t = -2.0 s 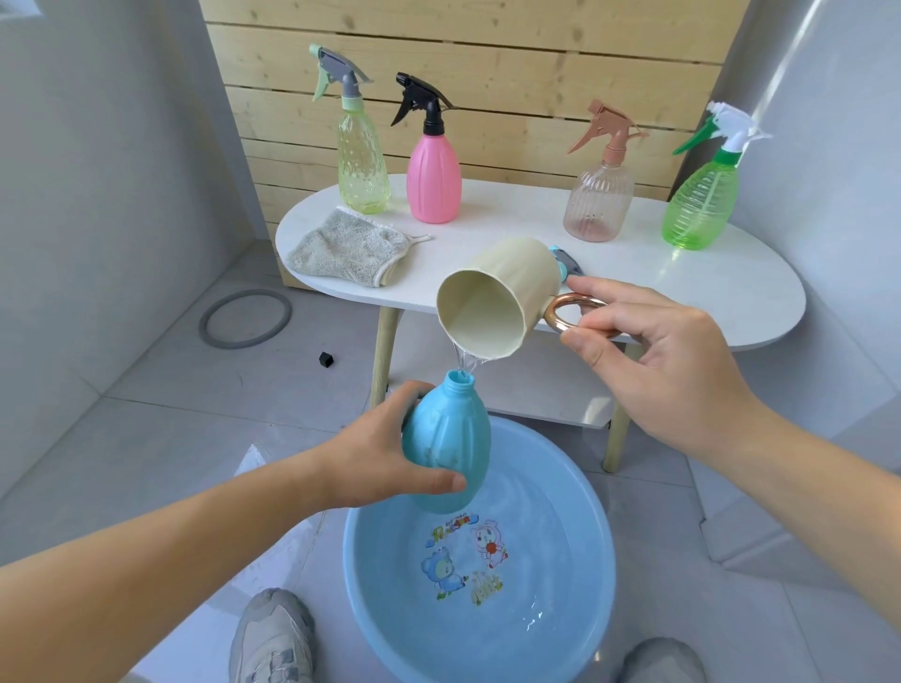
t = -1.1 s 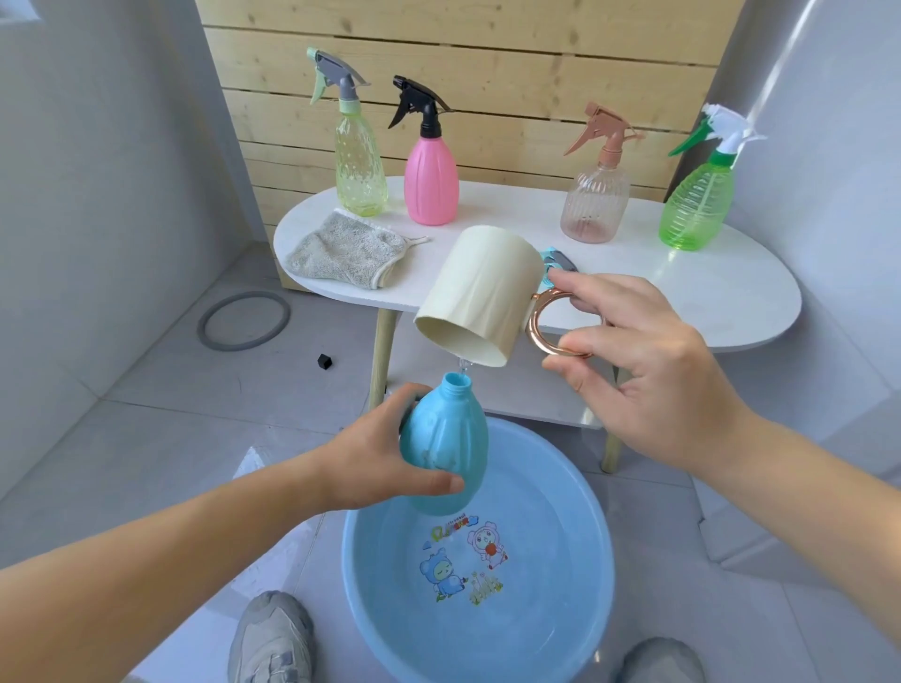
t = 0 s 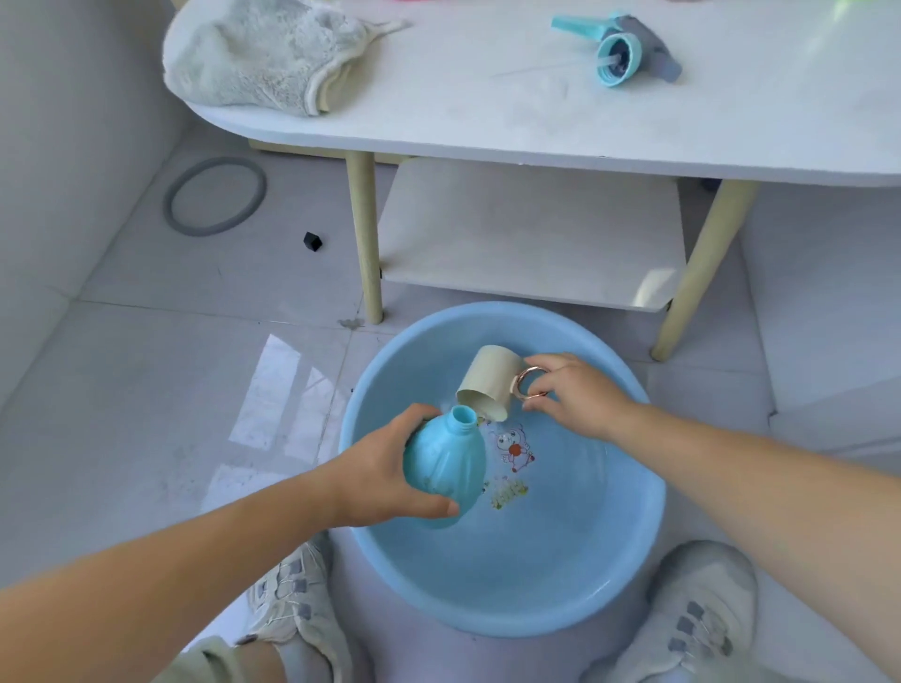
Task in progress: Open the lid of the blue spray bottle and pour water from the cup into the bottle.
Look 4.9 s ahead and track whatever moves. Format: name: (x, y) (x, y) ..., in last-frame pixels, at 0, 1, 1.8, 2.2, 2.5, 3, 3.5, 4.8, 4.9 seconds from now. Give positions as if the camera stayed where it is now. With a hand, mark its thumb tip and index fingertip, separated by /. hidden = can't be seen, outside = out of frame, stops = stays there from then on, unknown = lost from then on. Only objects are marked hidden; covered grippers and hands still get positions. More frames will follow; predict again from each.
blue spray bottle: (446, 465) (449, 472) (426, 455) (366, 398) (371, 357) (416, 378) (409, 384) stops
cream cup with ring handle: (490, 383) (485, 384) (466, 365) (484, 257) (466, 115) (488, 66) (486, 88) (482, 8) outside
left hand: (455, 508)/(448, 423) (459, 511)/(452, 434) (437, 504)/(435, 410) (380, 464)/(381, 331) (391, 430)/(380, 296) (442, 456)/(425, 293) (438, 467)/(419, 301) (439, 468)/(426, 305) (438, 467)/(425, 306)
right hand: (527, 404)/(529, 405) (530, 415)/(533, 412) (521, 370)/(525, 387) (592, 257)/(584, 297) (677, 108)/(652, 188) (735, 85)/(728, 173) (716, 113)/(703, 182) (720, 103)/(746, 100) (716, 97)/(750, 82)

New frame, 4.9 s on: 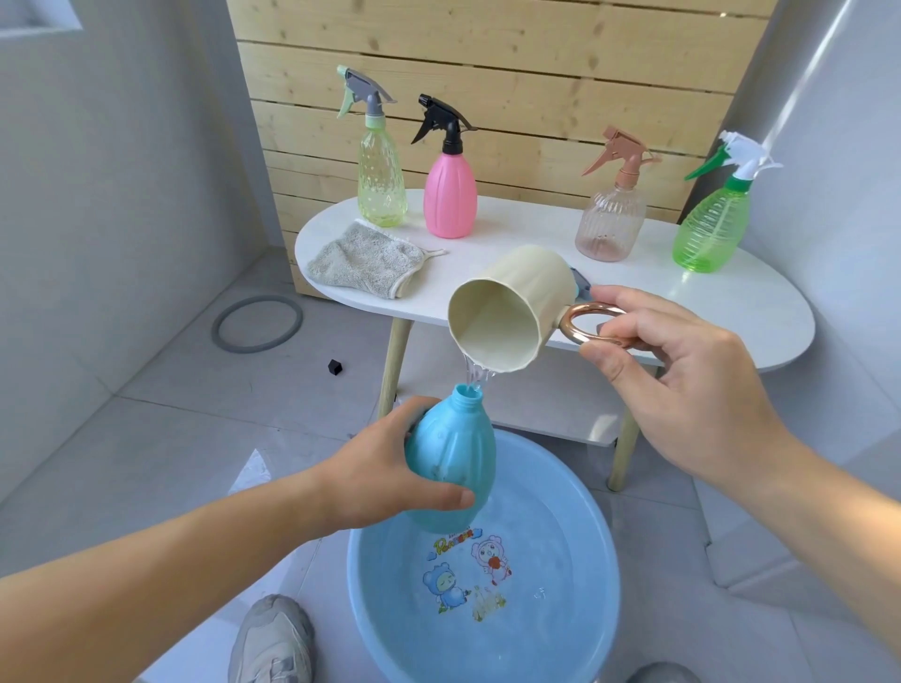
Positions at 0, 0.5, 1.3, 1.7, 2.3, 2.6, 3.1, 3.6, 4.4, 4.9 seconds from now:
blue spray bottle: (452, 459) (451, 462) (446, 465) (443, 510) (451, 559) (440, 554) (441, 549) (433, 536) (428, 434) (459, 437)
cream cup with ring handle: (512, 308) (510, 301) (491, 345) (486, 461) (479, 492) (471, 494) (471, 502) (467, 488) (512, 316) (528, 315)
left hand: (469, 503)/(459, 415) (469, 505)/(459, 416) (461, 509)/(452, 425) (453, 551)/(454, 466) (456, 598)/(460, 527) (449, 590)/(448, 520) (450, 586)/(448, 515) (441, 573)/(443, 498) (435, 480)/(442, 391) (477, 481)/(469, 391)
right hand: (586, 345)/(590, 347) (590, 347)/(589, 350) (554, 374)/(550, 384) (516, 450)/(535, 474) (508, 507)/(511, 511) (505, 515)/(512, 520) (505, 525)/(515, 532) (502, 490)/(504, 505) (599, 324)/(586, 354) (617, 334)/(610, 367)

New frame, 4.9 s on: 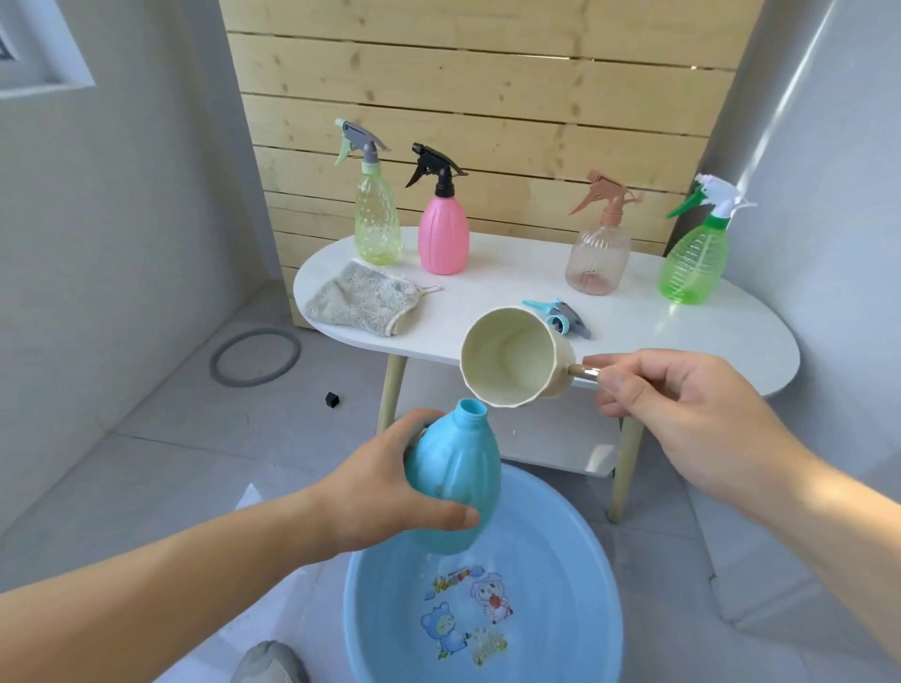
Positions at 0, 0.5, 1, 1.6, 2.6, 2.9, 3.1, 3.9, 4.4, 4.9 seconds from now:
blue spray bottle: (453, 476) (452, 484) (453, 485) (454, 486) (453, 489) (454, 489) (452, 490) (452, 490) (441, 504) (443, 536)
cream cup with ring handle: (517, 356) (516, 354) (516, 355) (518, 352) (516, 345) (514, 344) (511, 344) (498, 339) (486, 421) (486, 510)
left hand: (471, 521)/(462, 430) (467, 527)/(461, 436) (469, 528)/(461, 436) (471, 530)/(463, 438) (469, 531)/(462, 442) (469, 530)/(462, 442) (468, 531)/(461, 443) (467, 532)/(460, 444) (453, 546)/(450, 461) (458, 578)/(452, 497)
right hand: (602, 374)/(597, 406) (597, 373)/(588, 397) (596, 376)/(588, 396) (596, 376)/(589, 393) (599, 377)/(586, 391) (595, 378)/(586, 390) (592, 385)/(586, 393) (580, 396)/(585, 401) (540, 428)/(535, 452) (505, 519)/(514, 537)

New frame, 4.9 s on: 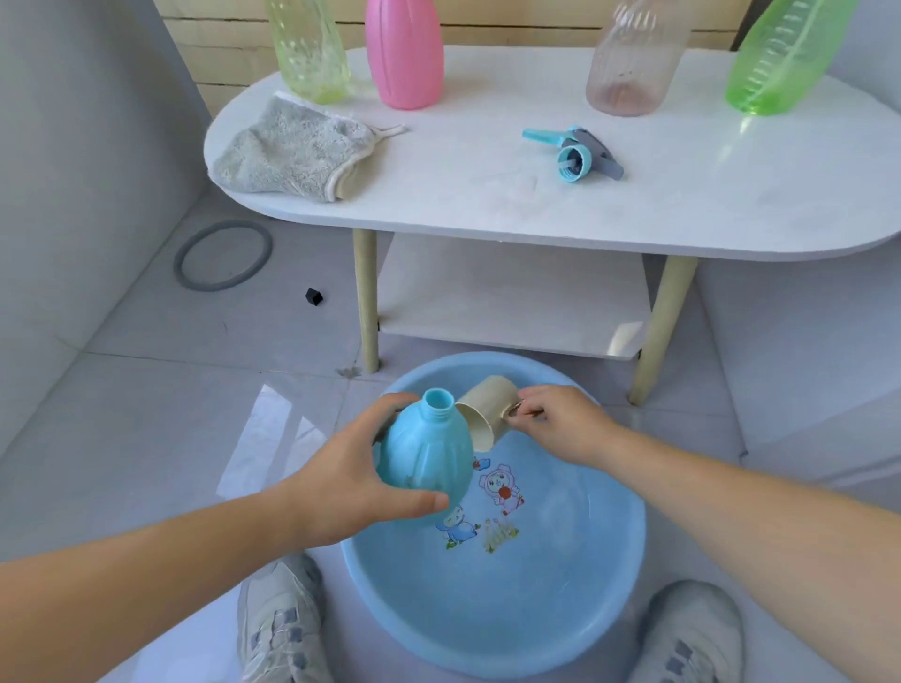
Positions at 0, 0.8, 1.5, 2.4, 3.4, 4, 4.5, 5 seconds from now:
blue spray bottle: (427, 456) (429, 470) (414, 456) (379, 413) (398, 402) stops
cream cup with ring handle: (487, 411) (479, 433) (465, 432) (458, 196) (461, 183) (466, 177) stops
left hand: (445, 506)/(436, 408) (446, 518)/(440, 426) (431, 502)/(425, 407) (407, 477)/(389, 341) (430, 461)/(410, 327) stops
right hand: (511, 420)/(522, 438) (516, 460)/(521, 461) (493, 426)/(498, 441) (643, 200)/(606, 261) (658, 199)/(602, 233) (653, 197)/(605, 227) (653, 200)/(608, 232) (607, 207)/(605, 246)

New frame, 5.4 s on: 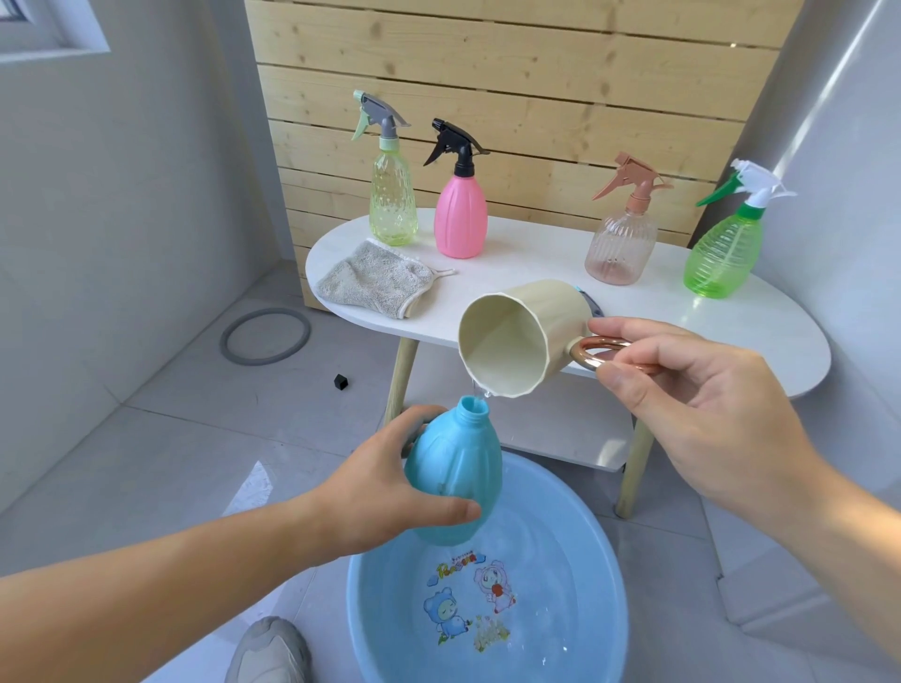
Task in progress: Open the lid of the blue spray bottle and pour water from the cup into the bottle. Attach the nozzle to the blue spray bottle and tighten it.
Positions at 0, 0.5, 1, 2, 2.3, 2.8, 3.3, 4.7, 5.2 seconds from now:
blue spray bottle: (455, 472) (454, 471) (454, 473) (454, 473) (464, 469) (481, 467) (502, 434) (575, 408) (528, 401)
cream cup with ring handle: (525, 338) (522, 336) (521, 338) (528, 346) (568, 362) (601, 368) (628, 352) (712, 300) (712, 300)
left hand: (475, 514)/(465, 422) (475, 515)/(465, 421) (475, 515)/(465, 422) (475, 514)/(465, 422) (486, 508)/(476, 420) (496, 508)/(490, 425) (523, 479)/(510, 391) (596, 447)/(583, 364) (546, 437)/(538, 358)
right hand: (609, 373)/(598, 382) (604, 376)/(592, 385) (596, 384)/(589, 392) (602, 374)/(599, 388) (620, 401)/(631, 413) (642, 427)/(659, 434) (698, 343)/(680, 372) (635, 241)/(629, 259) (567, 312)/(567, 306)

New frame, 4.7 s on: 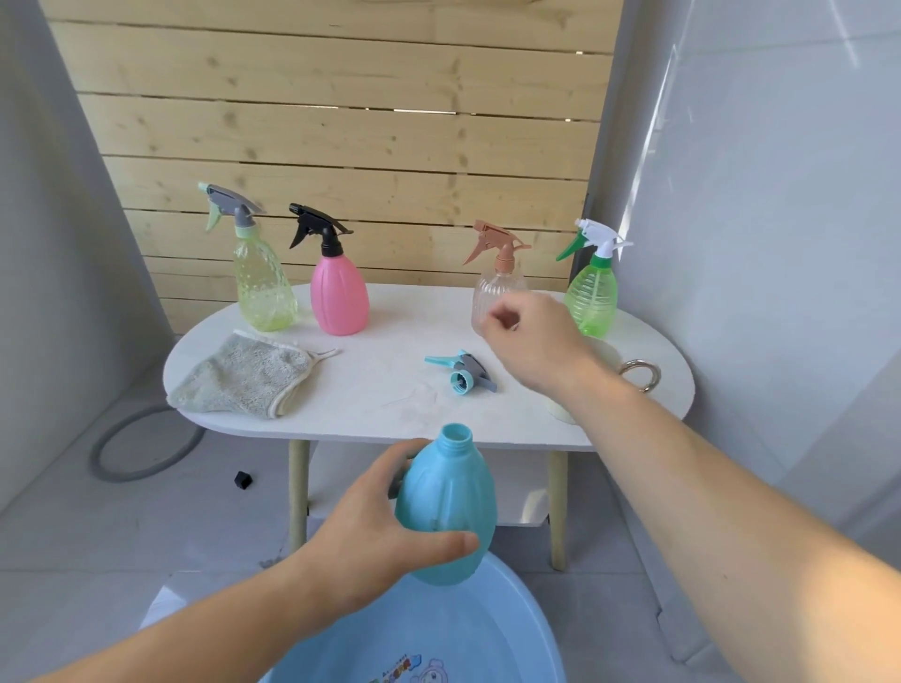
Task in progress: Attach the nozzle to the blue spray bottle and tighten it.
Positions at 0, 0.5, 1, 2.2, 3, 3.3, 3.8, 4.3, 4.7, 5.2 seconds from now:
blue spray bottle: (446, 504) (397, 505) (382, 502) (381, 492) (413, 394) (415, 377) (411, 361) (418, 360) stops
blue and gray spray nozzle: (465, 372) (460, 372) (451, 290) (361, 357) (399, 288) (403, 283) (398, 279) (409, 279) stops
left hand: (471, 548)/(452, 451) (420, 545)/(404, 453) (409, 542)/(388, 454) (405, 525)/(390, 439) (430, 410)/(418, 357) (427, 393)/(421, 343) (438, 381)/(399, 332) (432, 383)/(414, 327) (445, 381)/(409, 328) (433, 385)/(412, 329)
right hand: (487, 313)/(485, 331) (452, 380)/(452, 372) (447, 315)/(440, 299) (387, 399)/(375, 338) (418, 319)/(388, 275) (420, 309)/(391, 269) (413, 302)/(386, 259) (424, 306)/(402, 268) (413, 304)/(394, 269) (415, 308)/(408, 296)

